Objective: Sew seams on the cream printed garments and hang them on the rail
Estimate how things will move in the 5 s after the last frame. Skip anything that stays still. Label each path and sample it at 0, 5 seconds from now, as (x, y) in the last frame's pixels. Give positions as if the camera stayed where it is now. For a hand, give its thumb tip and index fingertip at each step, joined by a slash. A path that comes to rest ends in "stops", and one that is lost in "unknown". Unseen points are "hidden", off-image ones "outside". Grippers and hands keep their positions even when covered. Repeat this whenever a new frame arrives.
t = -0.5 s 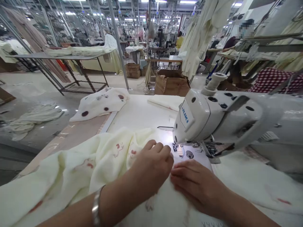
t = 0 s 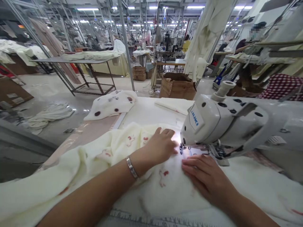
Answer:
cream printed garment: (142, 170) (222, 222)
left hand: (178, 154)/(175, 150) (186, 188)/(187, 167)

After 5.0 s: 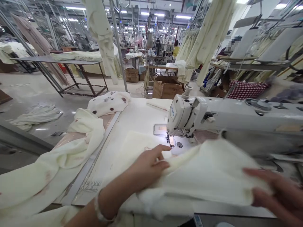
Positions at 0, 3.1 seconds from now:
cream printed garment: (189, 177) (140, 170)
left hand: (167, 160)/(169, 148) (177, 177)/(170, 157)

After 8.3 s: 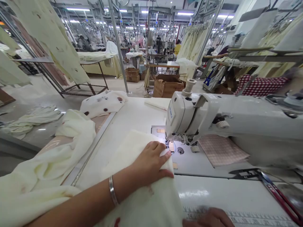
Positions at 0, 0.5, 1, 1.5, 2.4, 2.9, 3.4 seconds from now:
cream printed garment: (140, 183) (138, 185) (138, 162) (141, 165) (132, 159) (136, 148) (131, 151)
left hand: (173, 175)/(170, 152) outside/(186, 226) (174, 203)/(172, 182) (161, 141)/(166, 137) (177, 164)/(172, 149) (169, 177)/(168, 170) (165, 155)/(164, 155)

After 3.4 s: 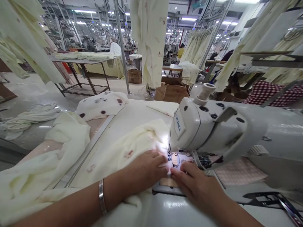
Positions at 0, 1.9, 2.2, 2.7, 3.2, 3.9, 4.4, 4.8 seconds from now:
cream printed garment: (128, 164) hidden hidden hidden hidden hidden (116, 211) (118, 211)

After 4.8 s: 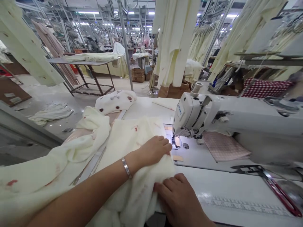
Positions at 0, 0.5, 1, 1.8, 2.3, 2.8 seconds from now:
cream printed garment: (140, 170) (141, 171) (135, 163) (145, 145) (147, 144) (144, 149)
left hand: (168, 151)/(166, 153) (168, 150)/(165, 151) (167, 162)/(171, 156) (172, 154)/(175, 154) (171, 135)/(168, 138) unknown
right hand: (166, 193)/(156, 190) (175, 190)/(167, 188) (178, 178)/(174, 176) (182, 169)/(173, 167) (179, 150)/(174, 147) (114, 185)/(103, 172)

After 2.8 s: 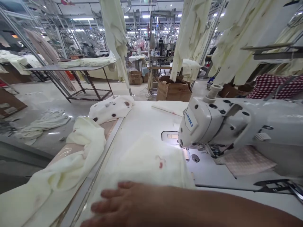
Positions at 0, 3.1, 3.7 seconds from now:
cream printed garment: (147, 169) (152, 188) (165, 196)
right hand: outside/(94, 210) (197, 198)/(184, 176) (194, 186)/(186, 165)

